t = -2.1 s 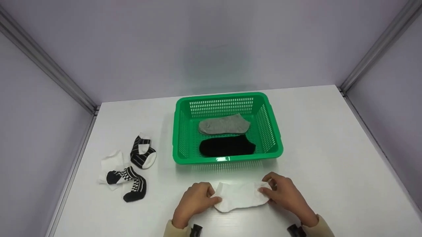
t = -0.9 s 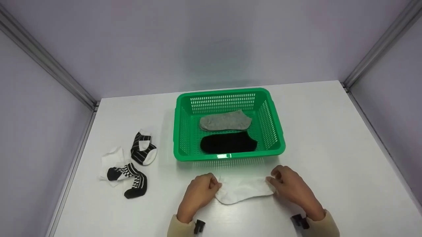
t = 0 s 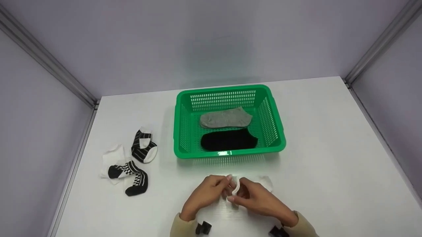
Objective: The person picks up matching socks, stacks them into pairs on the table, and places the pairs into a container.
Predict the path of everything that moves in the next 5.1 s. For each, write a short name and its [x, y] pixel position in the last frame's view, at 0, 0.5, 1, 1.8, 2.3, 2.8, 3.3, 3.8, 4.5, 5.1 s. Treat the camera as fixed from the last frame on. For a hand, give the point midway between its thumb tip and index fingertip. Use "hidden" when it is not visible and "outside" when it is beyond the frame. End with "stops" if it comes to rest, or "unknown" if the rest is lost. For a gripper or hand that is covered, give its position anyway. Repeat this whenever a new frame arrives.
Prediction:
white ankle sock: [243, 182] [243, 185] [235, 192] [238, 180] [236, 180] [239, 178] [237, 187] stops
left hand: [234, 181] [223, 168] [226, 170] [212, 172] [211, 173] [217, 177] [232, 180] [230, 184] [232, 184] [226, 183]
right hand: [234, 193] [241, 183] [247, 183] [260, 178] [258, 175] [258, 174] [250, 178] [250, 183] stops

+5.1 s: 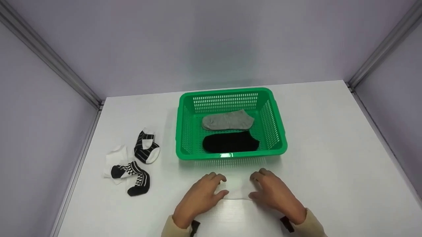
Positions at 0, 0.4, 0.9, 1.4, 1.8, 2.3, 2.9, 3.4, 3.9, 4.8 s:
white ankle sock: [117, 158] [117, 158] [117, 158] [122, 153] [117, 150] [124, 146] [180, 177] [221, 197] [227, 185] [237, 181]
left hand: [227, 185] [192, 181] [133, 153] [121, 149] [110, 144] [122, 142] [175, 171] [217, 195] [211, 174] [216, 176]
right hand: [252, 186] [252, 183] [254, 182] [253, 183] [255, 183] [254, 183] [231, 185] [226, 180] [241, 169] [256, 171]

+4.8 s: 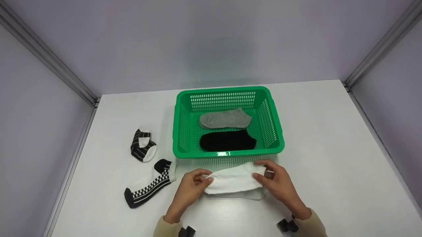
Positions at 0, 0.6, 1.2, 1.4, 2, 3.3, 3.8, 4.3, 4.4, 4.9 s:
left hand: [213, 174] [215, 182] [216, 172] [215, 171] [216, 168] [221, 181] [218, 173] [218, 175] stops
right hand: [253, 170] [257, 175] [258, 171] [258, 170] [258, 172] [262, 170] [259, 171] [260, 175] [258, 178] [256, 183]

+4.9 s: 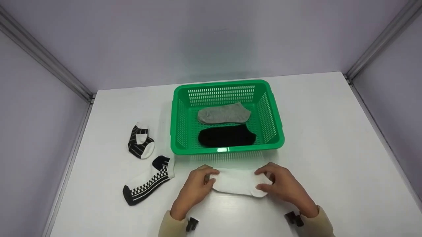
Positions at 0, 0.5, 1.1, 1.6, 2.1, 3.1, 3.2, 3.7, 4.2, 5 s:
white ankle sock: [239, 194] [239, 194] [239, 194] hidden hidden hidden hidden [240, 185] [242, 181] [240, 159]
white ankle sock: [238, 181] [238, 180] [238, 180] [239, 180] [239, 180] [240, 183] [240, 184] [240, 178] [241, 175] [239, 152]
left hand: [218, 174] [217, 173] [215, 169] [228, 176] [229, 178] [221, 181] [221, 182] [218, 176] [217, 174] [212, 146]
right hand: [256, 179] [257, 177] [260, 175] [254, 174] [252, 179] [262, 172] [261, 174] [260, 169] [263, 160] [268, 151]

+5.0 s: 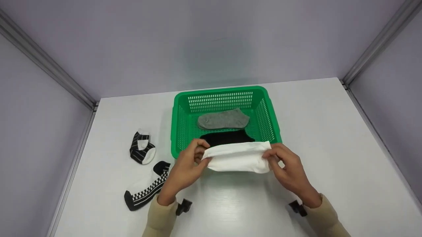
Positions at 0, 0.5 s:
white ankle sock: [237, 163] [237, 136]
white ankle sock: [237, 157] [237, 132]
left hand: [211, 151] [212, 131]
right hand: [266, 155] [265, 131]

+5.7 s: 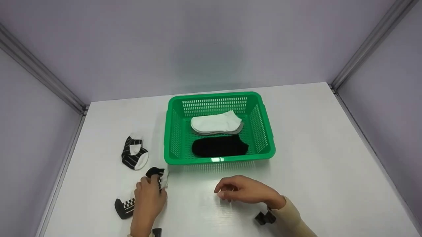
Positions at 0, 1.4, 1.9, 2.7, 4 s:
black and white checkered sock: hidden [213, 204] [220, 203] [232, 196] [224, 190]

